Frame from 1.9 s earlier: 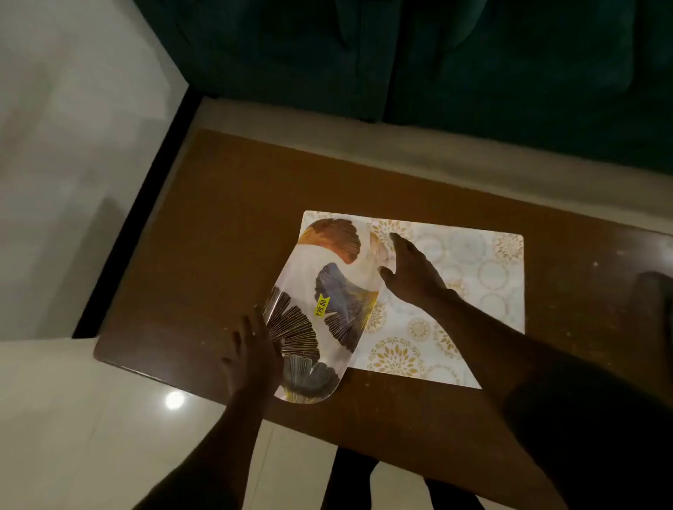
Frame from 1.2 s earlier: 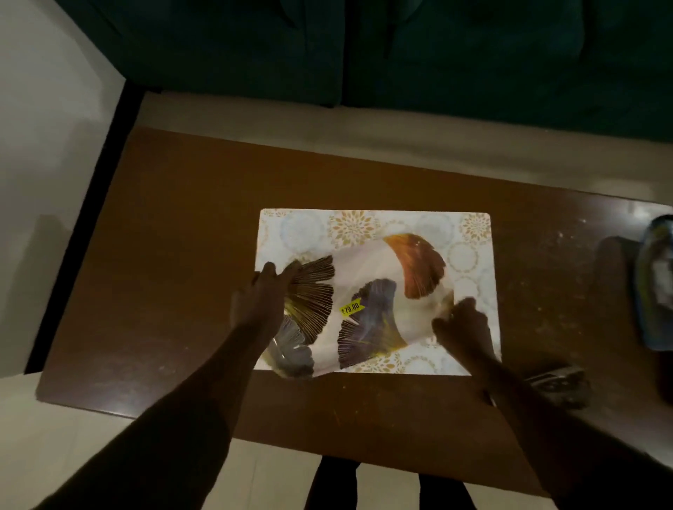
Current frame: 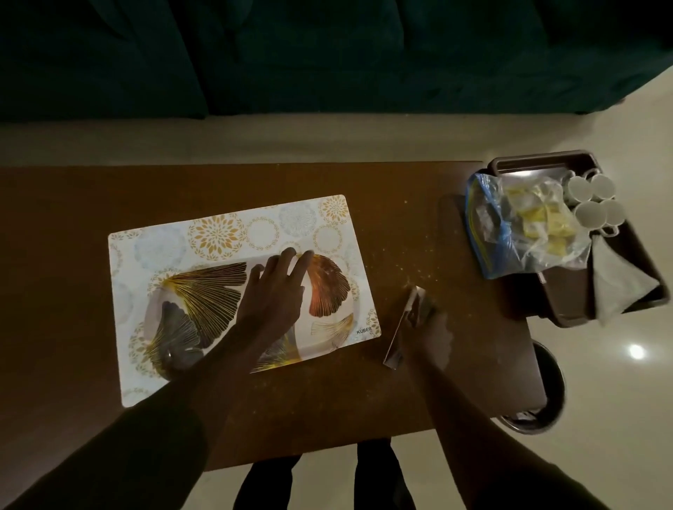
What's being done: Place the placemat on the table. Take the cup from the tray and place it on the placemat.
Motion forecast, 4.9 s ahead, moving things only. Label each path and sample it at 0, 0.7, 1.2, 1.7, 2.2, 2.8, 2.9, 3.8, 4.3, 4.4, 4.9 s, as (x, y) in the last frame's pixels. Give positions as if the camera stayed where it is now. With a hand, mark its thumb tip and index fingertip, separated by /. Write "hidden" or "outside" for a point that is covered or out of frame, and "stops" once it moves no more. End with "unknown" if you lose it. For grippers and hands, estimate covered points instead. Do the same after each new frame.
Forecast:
metal tissue holder: (406, 328) (388, 307) (390, 296) stops
small white cup: (590, 216) (590, 216) (590, 216) (590, 216) (590, 218) (583, 176) (540, 170) (230, 292) (233, 298) (235, 299) (239, 300)
small white cup: (612, 212) (612, 212) (612, 212) (612, 212) (611, 214) (635, 179) (598, 171) (269, 292) (268, 298) (268, 297) (271, 289)
left hand: (296, 296)/(302, 255) (304, 286)/(304, 248) (438, 227)/(435, 193) (598, 218)/(593, 193) (593, 231)/(594, 199) (599, 189)/(595, 149) (556, 183)/(549, 143) (248, 304)/(222, 280) (204, 325)/(241, 283) (205, 324)/(241, 286) (235, 315)/(222, 277)
right hand: (411, 318)/(433, 309) (387, 280)/(415, 272) (527, 234)/(540, 217) (623, 229)/(636, 209) (594, 224)/(615, 204) (616, 196)/(643, 172) (583, 192)/(607, 163) (293, 300)/(260, 278) (255, 323)/(277, 276) (266, 311)/(268, 272) (261, 308)/(281, 275)

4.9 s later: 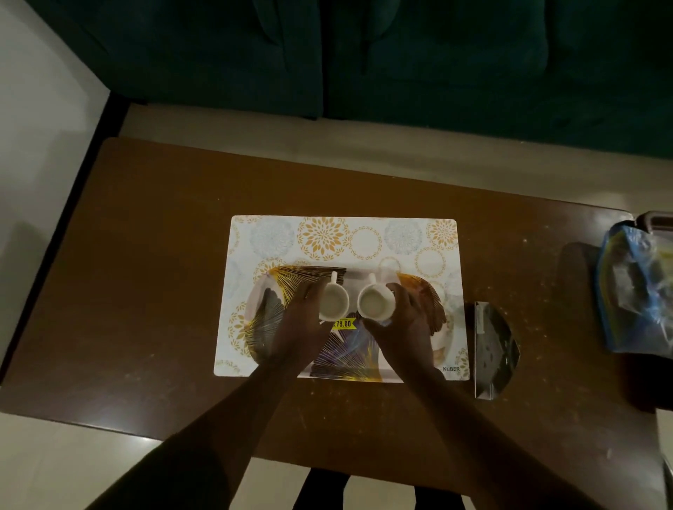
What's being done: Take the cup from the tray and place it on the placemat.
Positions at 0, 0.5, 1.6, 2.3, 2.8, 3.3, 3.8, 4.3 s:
small white cup: (332, 302) (336, 286) stops
small white cup: outside outside outside outside outside (629, 206) (367, 329) (330, 344)
small white cup: outside outside outside outside outside outside (424, 309) (381, 346)
left hand: (332, 318)/(328, 278) (344, 301)/(330, 261) outside outside outside (644, 228)/(647, 181) (383, 351)/(371, 303) (344, 361)/(331, 321)
right hand: (360, 318)/(385, 290) (354, 309)/(383, 278) outside outside outside outside (425, 329)/(435, 282) (381, 369)/(385, 321)

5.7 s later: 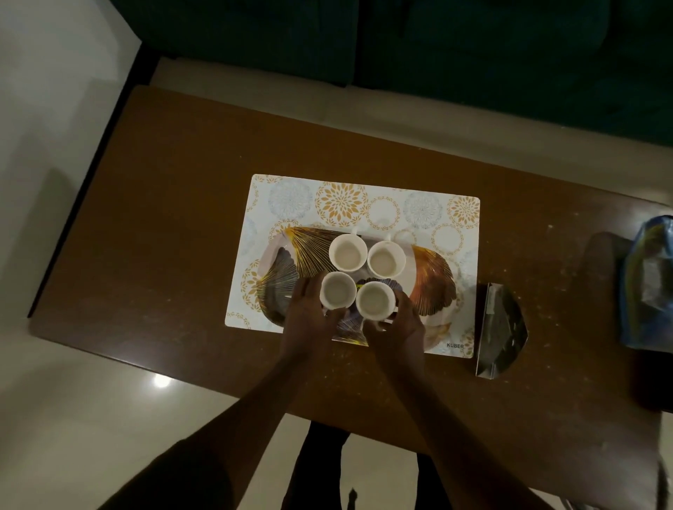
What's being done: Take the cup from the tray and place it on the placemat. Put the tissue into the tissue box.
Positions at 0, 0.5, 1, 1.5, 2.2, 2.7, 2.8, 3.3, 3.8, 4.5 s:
folded white tissues: outside outside outside outside outside outside outside outside outside (514, 316)
left hand: (347, 305)/(329, 274) (349, 305)/(330, 273) (332, 265)/(316, 250) (462, 246)/(459, 225) outside outside outside outside outside (510, 296)/(529, 283)
right hand: (363, 318)/(388, 290) (363, 319)/(393, 286) (417, 282)/(439, 258) (576, 264)/(575, 250) outside outside outside outside outside (512, 342)/(534, 327)

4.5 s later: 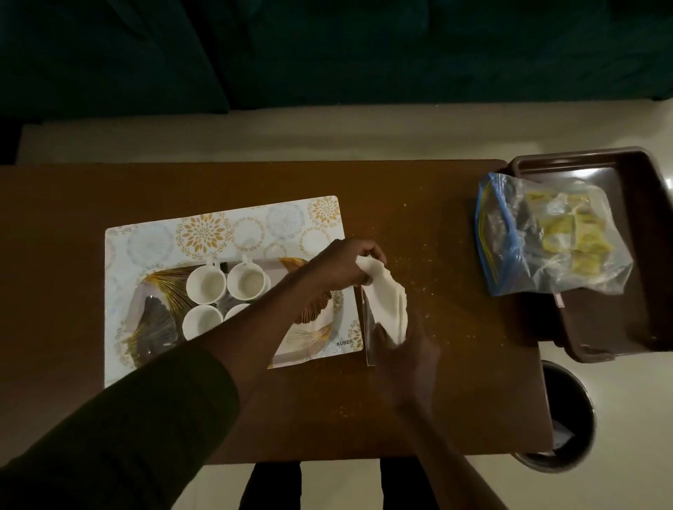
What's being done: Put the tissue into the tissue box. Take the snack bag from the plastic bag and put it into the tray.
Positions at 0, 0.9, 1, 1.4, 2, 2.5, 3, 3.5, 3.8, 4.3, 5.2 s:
folded white tissues: (385, 299) (373, 322) (374, 323) (397, 351) stops
clear zip bag with blue seal: (552, 234) (552, 234) (552, 234) (552, 234) (552, 234) (548, 236) (611, 207) (511, 220) (513, 228) (524, 237) (527, 209)
yellow Zoff soya chunks packet: (571, 231) (571, 231) (571, 231) (571, 231) (571, 231) (571, 231) (613, 211) (499, 233) (502, 239) (467, 229) (620, 239)
yellow Zoff soya chunks packet: hidden hidden hidden hidden hidden hidden hidden (503, 235) (500, 246) (492, 267) (531, 223)
left hand: (367, 283)/(382, 265) (352, 282)/(383, 276) (352, 283)/(383, 274) (375, 255)/(402, 251) (499, 233)/(468, 226) (499, 236)/(473, 225) (616, 197)/(621, 188) (515, 209)/(505, 211) (521, 213)/(511, 184) (516, 215)/(526, 188) (517, 191)/(522, 161)
right hand: (373, 327)/(388, 307) (373, 334)/(381, 320) (373, 333)/(382, 322) (425, 294)/(432, 298) (579, 226)/(584, 223) (531, 226)/(535, 217) outside (593, 203)/(598, 207) (519, 197)/(510, 208) (465, 240)/(475, 233) (639, 253)/(627, 244)

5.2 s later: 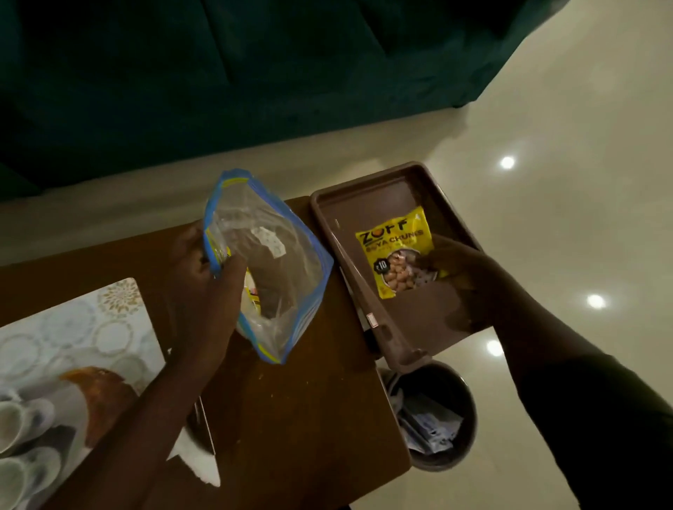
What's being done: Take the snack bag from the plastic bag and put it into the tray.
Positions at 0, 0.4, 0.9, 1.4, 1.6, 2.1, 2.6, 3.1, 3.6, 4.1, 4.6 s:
clear zip bag with blue seal: (269, 265) (282, 268) (297, 282) (296, 286) (279, 281) (264, 279) (286, 285) (290, 274) (349, 318) (376, 377) (404, 400)
yellow Zoff soya chunks packet: (399, 253) (401, 283) stops
yellow Zoff soya chunks packet: (250, 289) (260, 289) (272, 268) (267, 270) (267, 258) (397, 232) (437, 269) (442, 268) stops
left hand: (236, 258)/(226, 230) (260, 253)/(255, 225) (267, 257)/(255, 211) (254, 266)/(237, 233) (252, 262)/(246, 242) (236, 269)/(224, 246) (277, 275)/(270, 251) (282, 264)/(275, 241) (308, 348)/(297, 302) (348, 419)/(349, 377) (379, 423)/(384, 415)
right hand: (410, 264)/(407, 255) (414, 274)/(436, 255) (257, 287)/(279, 260) (273, 285)/(275, 268) (269, 260)/(276, 255) (420, 216)/(413, 217) (458, 257)/(458, 254) (403, 302)/(406, 260) (375, 337)/(366, 354) (447, 393)/(443, 385) (481, 439)/(487, 419)

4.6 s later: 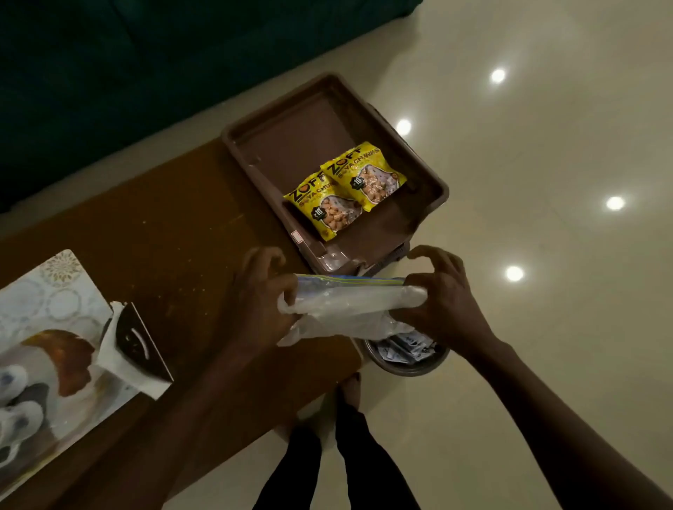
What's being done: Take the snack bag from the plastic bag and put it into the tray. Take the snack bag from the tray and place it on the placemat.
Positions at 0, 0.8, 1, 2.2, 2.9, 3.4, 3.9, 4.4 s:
clear zip bag with blue seal: (352, 307) (403, 323) (406, 317) (403, 326) (403, 326) (403, 326) (403, 326) hidden
yellow Zoff soya chunks packet: (324, 204) (324, 204) (324, 204) (323, 201) (315, 195) (215, 220) outside outside
yellow Zoff soya chunks packet: (365, 176) (365, 176) (365, 176) (357, 173) (381, 170) (314, 172) (46, 249) (31, 372)
left hand: (294, 317)/(288, 306) (403, 316)/(405, 323) (385, 295)/(388, 291) (320, 181)/(289, 201) (307, 195)/(293, 187) (198, 221)/(193, 216) outside outside
right hand: (394, 312)/(401, 294) (407, 338)/(418, 311) (404, 334)/(433, 299) (349, 174)/(377, 146) (371, 177)/(369, 162) (313, 179)/(314, 161) (40, 247)/(64, 207) (33, 355)/(52, 320)

